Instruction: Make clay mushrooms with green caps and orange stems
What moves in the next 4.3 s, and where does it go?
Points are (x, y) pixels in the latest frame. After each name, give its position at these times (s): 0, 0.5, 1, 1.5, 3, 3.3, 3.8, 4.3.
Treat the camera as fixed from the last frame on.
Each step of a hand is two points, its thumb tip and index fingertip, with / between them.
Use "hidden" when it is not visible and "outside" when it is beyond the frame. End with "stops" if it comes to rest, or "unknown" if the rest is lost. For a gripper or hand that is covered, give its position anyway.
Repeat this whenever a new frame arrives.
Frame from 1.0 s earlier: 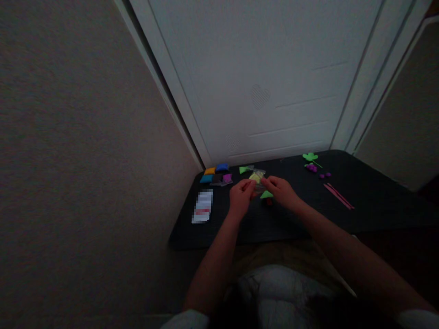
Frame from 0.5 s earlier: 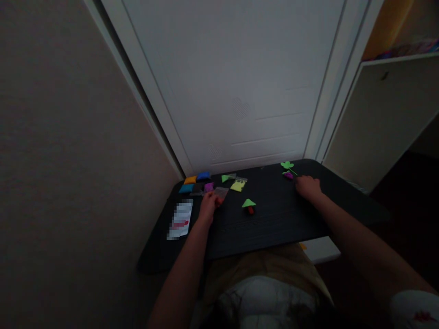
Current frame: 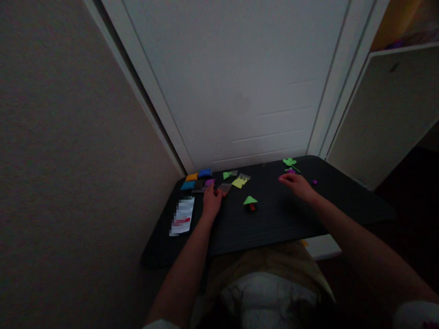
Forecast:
purple clay piece: hidden hidden (262, 216) (262, 220) (267, 218) (268, 216) (269, 214) (271, 212)
left hand: (221, 191)/(216, 183) (246, 200)/(243, 192) (262, 217)/(260, 210) (263, 226)/(264, 215) (254, 218)/(257, 217) stops
right hand: (280, 179)/(279, 181) (276, 201)/(276, 199) (265, 218)/(263, 216) (266, 223)/(262, 220) (270, 233)/(266, 215) (270, 250)/(264, 226) (267, 262)/(261, 233) (272, 227)/(272, 206)

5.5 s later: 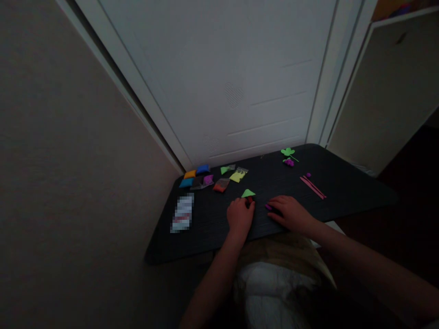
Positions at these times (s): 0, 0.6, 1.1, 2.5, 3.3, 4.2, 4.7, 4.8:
green and orange clay mushroom: (248, 196) (241, 189) stops
left hand: (254, 203)/(250, 205) (241, 194)/(240, 194) (241, 195)/(239, 194) (239, 193)/(237, 193) (239, 193)/(237, 194) (236, 194)/(237, 193) stops
right hand: (270, 215)/(267, 205) (268, 219)/(263, 203) (269, 227)/(259, 209) (267, 223)/(259, 205) (271, 219)/(265, 201) (271, 220)/(263, 202) (272, 216)/(266, 200) (271, 221)/(263, 204)

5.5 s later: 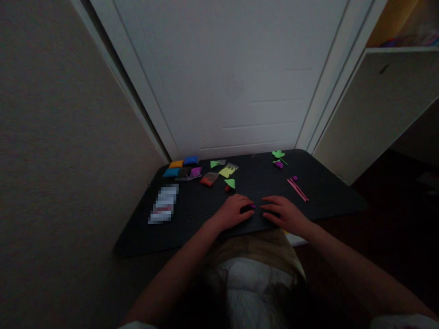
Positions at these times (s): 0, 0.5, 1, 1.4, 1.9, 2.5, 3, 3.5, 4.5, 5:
left hand: (253, 212)/(256, 205) (252, 211)/(254, 203) (231, 204)/(232, 201) (225, 202)/(227, 200) (225, 202)/(227, 200) (225, 202)/(227, 200) (221, 201)/(223, 200) stops
right hand: (268, 214)/(262, 207) (276, 191)/(272, 187) (238, 200)/(236, 198) (237, 198)/(237, 197) (235, 201)/(235, 198) (232, 204)/(234, 204) (231, 203)/(236, 200) (234, 200)/(239, 201) (233, 200)/(237, 200) (230, 205)/(233, 205)

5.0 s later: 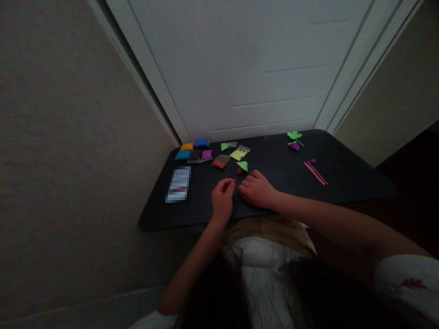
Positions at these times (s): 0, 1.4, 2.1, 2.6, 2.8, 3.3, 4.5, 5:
right hand: (243, 187)/(245, 188) (243, 188)/(246, 187) (251, 166)/(254, 169) (244, 182)/(246, 181) (242, 184)/(244, 182) (242, 169)/(247, 172) (237, 191)/(241, 189) (241, 181)/(244, 181)

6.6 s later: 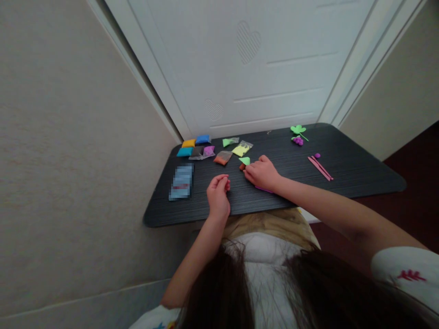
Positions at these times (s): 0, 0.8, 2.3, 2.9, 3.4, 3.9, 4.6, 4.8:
purple clay piece: (261, 189) hidden hidden hidden hidden hidden (261, 185) (262, 180)
right hand: (243, 175)/(247, 176) (242, 177)/(246, 178) (241, 175)/(245, 175) (238, 182)/(242, 181) (242, 175)/(245, 174) (241, 178)/(244, 178) (245, 168)/(250, 171) (259, 149)/(264, 154)

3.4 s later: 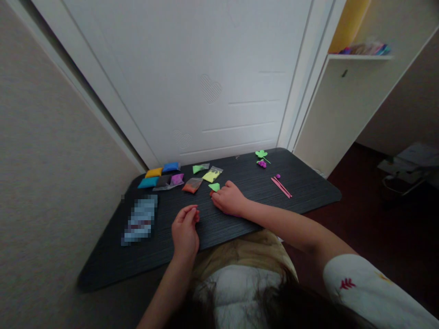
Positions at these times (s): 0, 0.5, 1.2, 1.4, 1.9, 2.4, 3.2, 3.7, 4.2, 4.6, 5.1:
purple clay piece: hidden hidden (232, 213) (231, 208) (240, 208) (237, 207) (233, 212) (230, 211) stops
pink sculpting knife: (280, 187) (280, 187) (280, 187) (280, 187) (280, 188) (275, 193) (268, 216) (243, 210) stops
left hand: (196, 210)/(196, 207) (196, 210)/(197, 208) (195, 211)/(197, 208) (198, 211)/(201, 208) (240, 208)/(240, 207) (238, 210)/(236, 210) (235, 212)/(233, 213) (232, 212)/(231, 214) stops
right hand: (213, 204)/(216, 203) (212, 209)/(216, 208) (215, 198)/(221, 199) (225, 179)/(231, 183) (285, 191)/(285, 189) (274, 197)/(275, 195) (275, 221)/(272, 218) (247, 217)/(241, 210) stops

